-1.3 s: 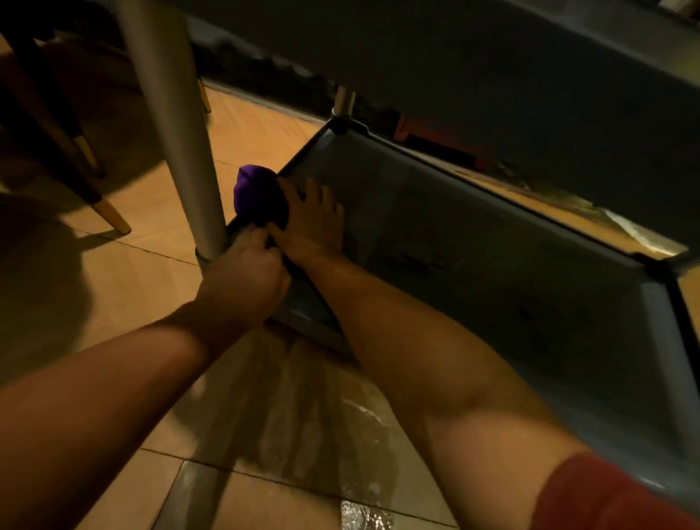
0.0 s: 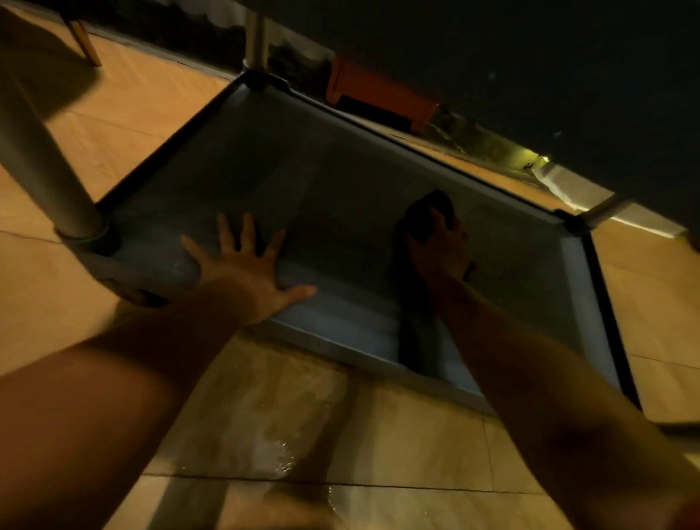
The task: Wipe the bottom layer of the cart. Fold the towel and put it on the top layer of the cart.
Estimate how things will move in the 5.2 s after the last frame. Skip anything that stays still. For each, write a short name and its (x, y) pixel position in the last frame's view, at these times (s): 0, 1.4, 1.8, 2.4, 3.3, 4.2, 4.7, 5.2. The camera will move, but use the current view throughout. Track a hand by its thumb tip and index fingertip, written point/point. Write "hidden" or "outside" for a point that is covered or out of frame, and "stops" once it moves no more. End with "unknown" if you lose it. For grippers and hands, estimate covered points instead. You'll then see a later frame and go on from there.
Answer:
purple towel: (431, 214) (588, 345) (510, 274) (397, 171) (499, 420) hidden hidden hidden
left hand: (317, 281)/(283, 221) (321, 308)/(257, 241) (305, 300)/(262, 232) (315, 307)/(287, 236) (498, 301)/(496, 388) unknown
right hand: (412, 231)/(436, 208) (588, 367)/(605, 349) unknown

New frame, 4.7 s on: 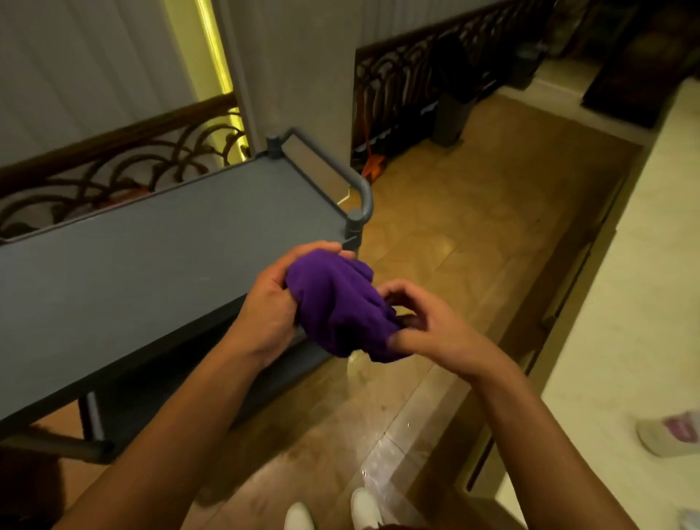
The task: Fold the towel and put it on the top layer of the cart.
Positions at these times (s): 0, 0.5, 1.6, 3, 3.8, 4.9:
purple towel: (340, 304) (313, 268) (428, 173) (359, 72) (340, 95) (327, 145)
left hand: (319, 265)/(338, 248) (271, 210)/(293, 205) (425, 135)/(428, 125) (364, 39)/(348, 39) (338, 90)/(332, 82) (335, 137)/(315, 151)
right hand: (386, 334)/(375, 299) (338, 246)/(345, 217) (435, 185)/(436, 175) (361, 68)/(338, 61) (327, 86)/(304, 81) (327, 138)/(306, 148)

